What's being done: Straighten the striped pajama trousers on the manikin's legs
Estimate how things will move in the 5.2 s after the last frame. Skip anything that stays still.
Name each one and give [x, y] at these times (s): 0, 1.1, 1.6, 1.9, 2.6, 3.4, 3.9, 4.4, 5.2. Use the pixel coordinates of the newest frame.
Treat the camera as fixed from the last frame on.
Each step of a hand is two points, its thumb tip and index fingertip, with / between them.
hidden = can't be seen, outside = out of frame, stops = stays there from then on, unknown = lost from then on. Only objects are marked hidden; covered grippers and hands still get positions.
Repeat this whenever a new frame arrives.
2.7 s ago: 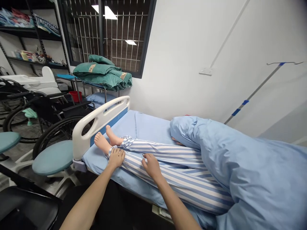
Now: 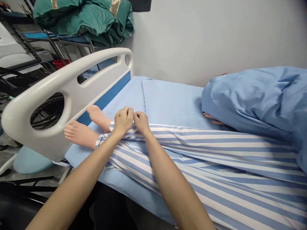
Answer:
blue and white striped pajama trousers: [197, 163] [199, 168] [201, 165] [199, 169] [203, 169] [195, 169] [196, 170] [195, 171] [192, 170]
left hand: [130, 108]/[131, 116] [131, 114]/[132, 118] [136, 107]/[136, 113] [138, 110]/[138, 116] [141, 114]/[143, 120] [147, 105]/[148, 111] [148, 111]/[150, 118] [149, 115]/[149, 120] [164, 110]/[162, 117]
right hand: [134, 112]/[137, 120] [135, 112]/[137, 120] [140, 108]/[140, 116] [142, 108]/[142, 116] [148, 105]/[149, 115] [154, 109]/[152, 118] [154, 110]/[153, 118] [160, 112]/[162, 121] [168, 110]/[167, 119]

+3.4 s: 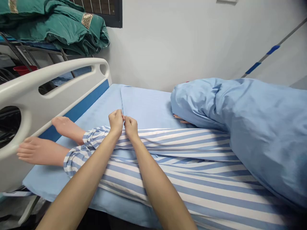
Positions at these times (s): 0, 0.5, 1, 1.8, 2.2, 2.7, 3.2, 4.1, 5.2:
blue and white striped pajama trousers: [170, 166] [169, 167] [170, 168] [171, 166] [171, 167] [167, 166] [169, 167] [164, 168] [160, 168]
left hand: [120, 113]/[121, 118] [122, 119]/[125, 124] [124, 122]/[125, 126] [135, 116]/[135, 123] [136, 119]/[135, 126] [138, 120]/[138, 127] [143, 117]/[143, 123] [144, 120]/[145, 127] [157, 121]/[158, 128]
right hand: [127, 116]/[125, 124] [126, 117]/[126, 125] [132, 119]/[135, 126] [139, 116]/[139, 124] [139, 116]/[140, 124] [142, 120]/[144, 128] [146, 118]/[147, 126] [157, 113]/[158, 122] [161, 117]/[163, 125]

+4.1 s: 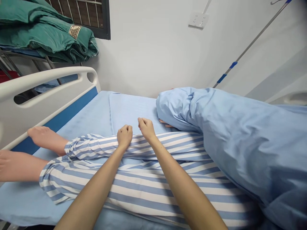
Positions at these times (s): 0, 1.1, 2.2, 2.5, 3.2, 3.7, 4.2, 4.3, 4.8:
blue and white striped pajama trousers: [146, 172] [144, 172] [152, 170] [149, 171] [149, 170] [151, 169] [150, 171] [152, 171] [153, 172]
left hand: [129, 127]/[130, 133] [141, 127]/[142, 133] [147, 124]/[147, 130] [150, 125]/[151, 132] [151, 127]/[152, 133] [158, 120]/[159, 126] [160, 125]/[161, 130] [160, 125]/[160, 130] [161, 127]/[161, 131]
right hand: [139, 119]/[141, 128] [144, 123]/[147, 131] [155, 123]/[155, 132] [155, 123]/[156, 131] [159, 123]/[162, 131] [163, 122]/[163, 130] [164, 122]/[165, 130] [163, 121]/[165, 129] [171, 122]/[171, 130]

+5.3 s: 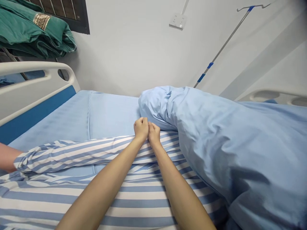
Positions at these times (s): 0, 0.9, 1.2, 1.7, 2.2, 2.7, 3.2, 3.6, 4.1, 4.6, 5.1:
blue and white striped pajama trousers: [127, 178] [126, 177] [127, 177] [127, 176] [129, 176] [119, 172] [101, 173] [85, 177] [88, 173] stops
left hand: [145, 119]/[146, 126] [148, 128]/[148, 131] [152, 124]/[153, 129] [152, 126]/[154, 130] [149, 128]/[150, 133] [68, 135]/[68, 143] [61, 140]/[65, 145] [55, 140]/[63, 143] [55, 139]/[62, 143] [53, 136]/[57, 144] [56, 138]/[64, 143]
right hand: [149, 122]/[149, 130] [154, 123]/[154, 131] [155, 122]/[155, 129] [156, 121]/[158, 129] [162, 123]/[163, 130] [160, 124]/[161, 130] unknown

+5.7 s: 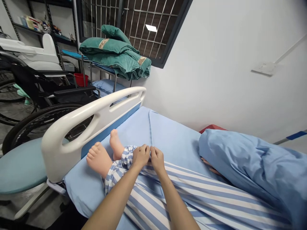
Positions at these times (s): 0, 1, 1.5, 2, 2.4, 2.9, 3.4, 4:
blue and white striped pajama trousers: [182, 197] [190, 201] [191, 204] [194, 205] [195, 207] [198, 211] [200, 214] [214, 228]
left hand: [148, 147]/[148, 151] [151, 143]/[151, 150] [152, 146]/[153, 153] [152, 146]/[152, 153] [156, 146]/[155, 153] [159, 147]/[159, 154] [158, 147]/[159, 154] [163, 150]/[162, 157]
right hand: [151, 147]/[152, 155] [155, 145]/[155, 154] [157, 146]/[155, 154] [156, 145]/[157, 153] [160, 146]/[159, 155] [164, 146]/[163, 154] [163, 146]/[163, 155] [169, 148]/[168, 157]

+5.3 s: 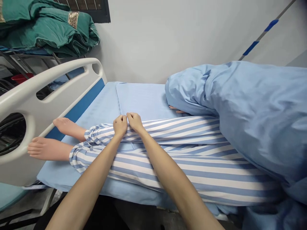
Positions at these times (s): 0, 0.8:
left hand: [124, 116]/[125, 123] [132, 113]/[132, 121]
right hand: [128, 113]/[130, 121] [134, 110]/[136, 117]

